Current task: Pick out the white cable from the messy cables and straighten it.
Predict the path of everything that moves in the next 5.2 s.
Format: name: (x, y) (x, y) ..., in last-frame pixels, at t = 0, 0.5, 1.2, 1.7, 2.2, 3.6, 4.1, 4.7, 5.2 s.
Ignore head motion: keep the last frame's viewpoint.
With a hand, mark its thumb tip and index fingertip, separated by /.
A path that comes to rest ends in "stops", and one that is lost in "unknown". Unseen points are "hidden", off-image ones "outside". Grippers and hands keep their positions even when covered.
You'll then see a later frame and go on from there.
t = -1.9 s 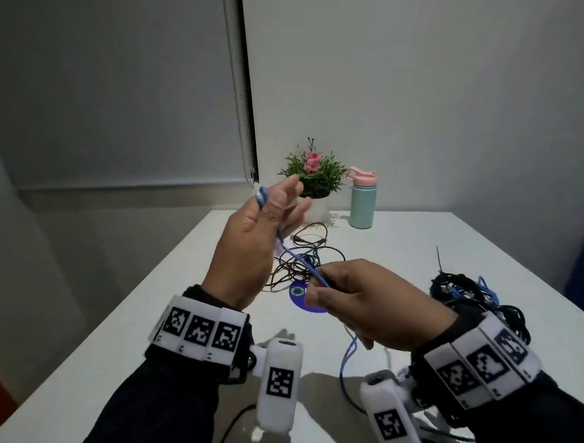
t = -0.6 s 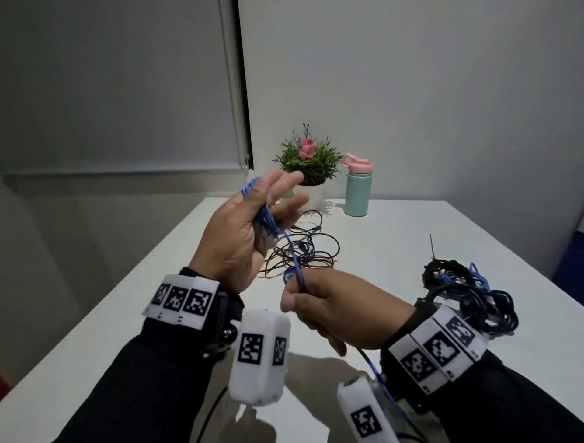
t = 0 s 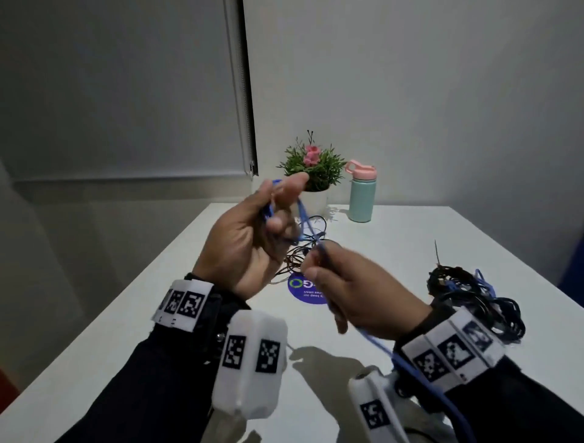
blue ethernet cable: (297, 219) (313, 259) (281, 214) (308, 254) (327, 277) (364, 275) (362, 268) (327, 239) (318, 243)
left hand: (274, 185)/(309, 180) (327, 232)/(318, 281) (290, 212)/(304, 204) (311, 219)/(308, 273) (322, 218)/(310, 264) (358, 233)/(359, 261) (370, 263)/(359, 253) (322, 226)/(323, 247) (317, 239)/(318, 239)
right hand: (310, 268)/(310, 272) (332, 260)/(332, 262) (307, 261)/(307, 272) (360, 212)/(327, 204) (317, 253)/(309, 228) (352, 219)/(351, 215) (351, 239)/(344, 253) (317, 262)/(312, 264) (336, 251)/(339, 265)

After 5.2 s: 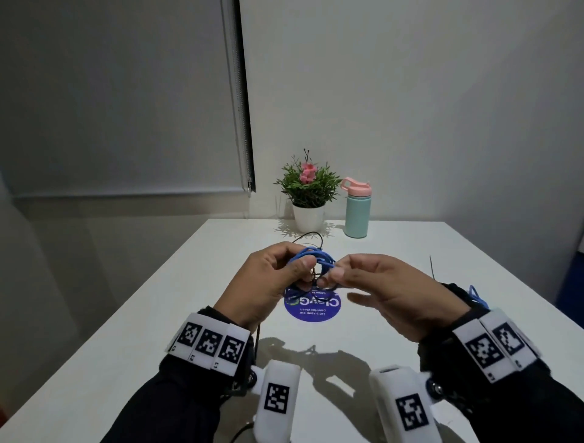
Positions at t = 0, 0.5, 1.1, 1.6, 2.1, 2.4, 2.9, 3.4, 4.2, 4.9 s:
blue ethernet cable: (312, 263) (309, 265) (326, 277) (295, 264) (311, 270) (313, 265) (314, 260) (329, 279) (316, 282) (328, 293)
left hand: (312, 258)/(313, 258) (303, 246)/(310, 251) (332, 273)/(334, 257) (293, 252)/(301, 260) (305, 264)/(315, 259) (300, 257)/(309, 256) (311, 279)/(321, 267) (309, 253)/(327, 268) (307, 252)/(312, 265) (321, 282)/(331, 273)
right hand: (330, 271)/(333, 285) (334, 259)/(320, 269) (334, 265)/(348, 288) (408, 207)/(408, 202) (331, 269)/(318, 250) (323, 272)/(329, 244) (334, 274)/(317, 261) (333, 262)/(341, 281) (333, 262)/(334, 274) (332, 284)/(335, 297)

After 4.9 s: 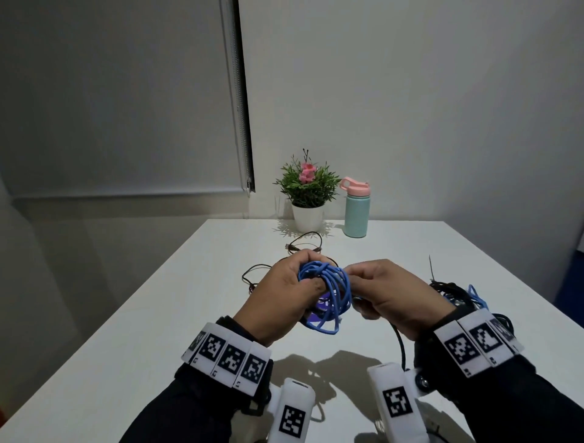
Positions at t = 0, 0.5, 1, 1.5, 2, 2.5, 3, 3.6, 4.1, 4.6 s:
blue ethernet cable: (327, 292) (311, 262) (328, 280) (319, 286) (328, 288) (310, 265) (323, 287) (318, 283) (316, 259) (321, 253)
left hand: (320, 281)/(330, 272) (308, 271)/(305, 272) (304, 272)/(322, 272) (316, 258)/(319, 274) (323, 280)/(332, 275) (314, 270)/(324, 267) (327, 256)/(323, 272) (303, 251)/(308, 269) (311, 235)/(320, 242) (320, 246)/(323, 241)
right hand: (331, 283)/(334, 296) (317, 274)/(311, 274) (333, 271)/(338, 279) (338, 261)/(334, 267) (338, 284)/(339, 300) (313, 280)/(307, 273) (328, 266)/(344, 293) (346, 257)/(338, 261) (351, 242)/(326, 249) (335, 260)/(335, 238)

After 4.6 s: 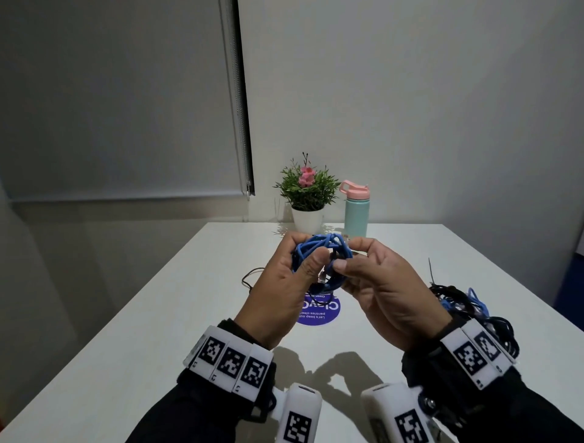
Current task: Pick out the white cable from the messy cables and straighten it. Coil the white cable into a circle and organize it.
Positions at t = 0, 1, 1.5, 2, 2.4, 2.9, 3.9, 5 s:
blue ethernet cable: (323, 258) (336, 317) (439, 327) (420, 322) stops
coiled white cable: (401, 438) (401, 438) (401, 438) outside (390, 350) hidden hidden hidden
long black USB cable: hidden (298, 277) (298, 277) (298, 277) (298, 277) (293, 279) (352, 311) (324, 315)
left hand: (321, 250)/(324, 245) (325, 289)/(327, 299) (308, 326)/(311, 334) (291, 319)/(296, 325) (291, 319)/(296, 325) (292, 319)/(295, 325) (257, 297)/(262, 301) (265, 303)/(271, 306)
right hand: (336, 264)/(335, 242) (338, 306)/(331, 307) (436, 315)/(446, 318) outside/(375, 422) (390, 344)/(382, 335) (302, 300)/(305, 285) (420, 287)/(436, 322) (401, 303)/(424, 338)

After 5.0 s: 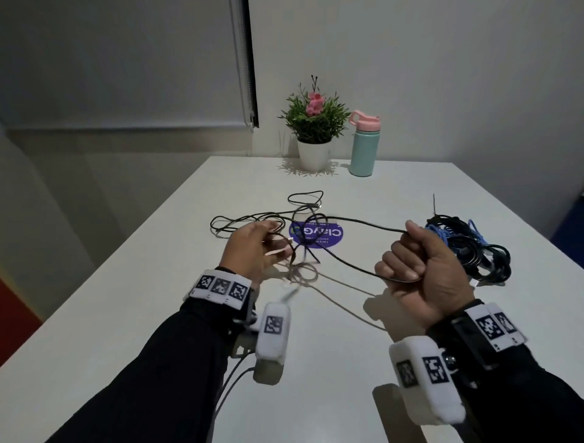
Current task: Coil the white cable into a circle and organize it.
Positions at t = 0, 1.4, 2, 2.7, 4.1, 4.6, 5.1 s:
long black USB cable: (328, 233) (362, 165) (312, 218) (337, 103) (353, 137) (333, 165) (371, 145)
left hand: (272, 225)/(278, 227) (335, 180)/(325, 197) (293, 177)/(284, 187) (250, 125)/(247, 145) (310, 182)/(303, 194) (317, 180)/(318, 194) (300, 198)/(308, 210)
right hand: (405, 221)/(422, 251) (465, 140)/(434, 142) (387, 161)/(390, 149) (413, 135)/(402, 130) (414, 97)/(402, 132) (347, 184)/(343, 120) (471, 73)/(440, 104)

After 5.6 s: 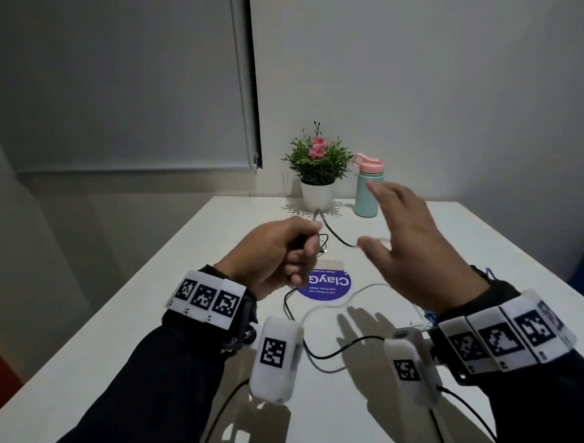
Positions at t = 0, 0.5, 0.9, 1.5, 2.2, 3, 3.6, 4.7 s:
long black USB cable: (328, 228) (302, 244) (326, 247) (336, 254) (334, 237) (306, 233) (297, 229) (344, 270)
left hand: (321, 222)/(305, 248) (291, 181)/(317, 175) (345, 216)/(367, 255) (349, 224)/(370, 264) (339, 209)/(374, 218) (314, 190)/(339, 184) (302, 178)/(334, 174) (352, 216)/(360, 239)
right hand: (360, 239)/(364, 187) (316, 277)/(325, 297) (355, 223)/(349, 241) (370, 211)/(365, 229) (345, 242)/(347, 259) (314, 271)/(312, 286) (328, 257)/(323, 279) (358, 218)/(350, 238)

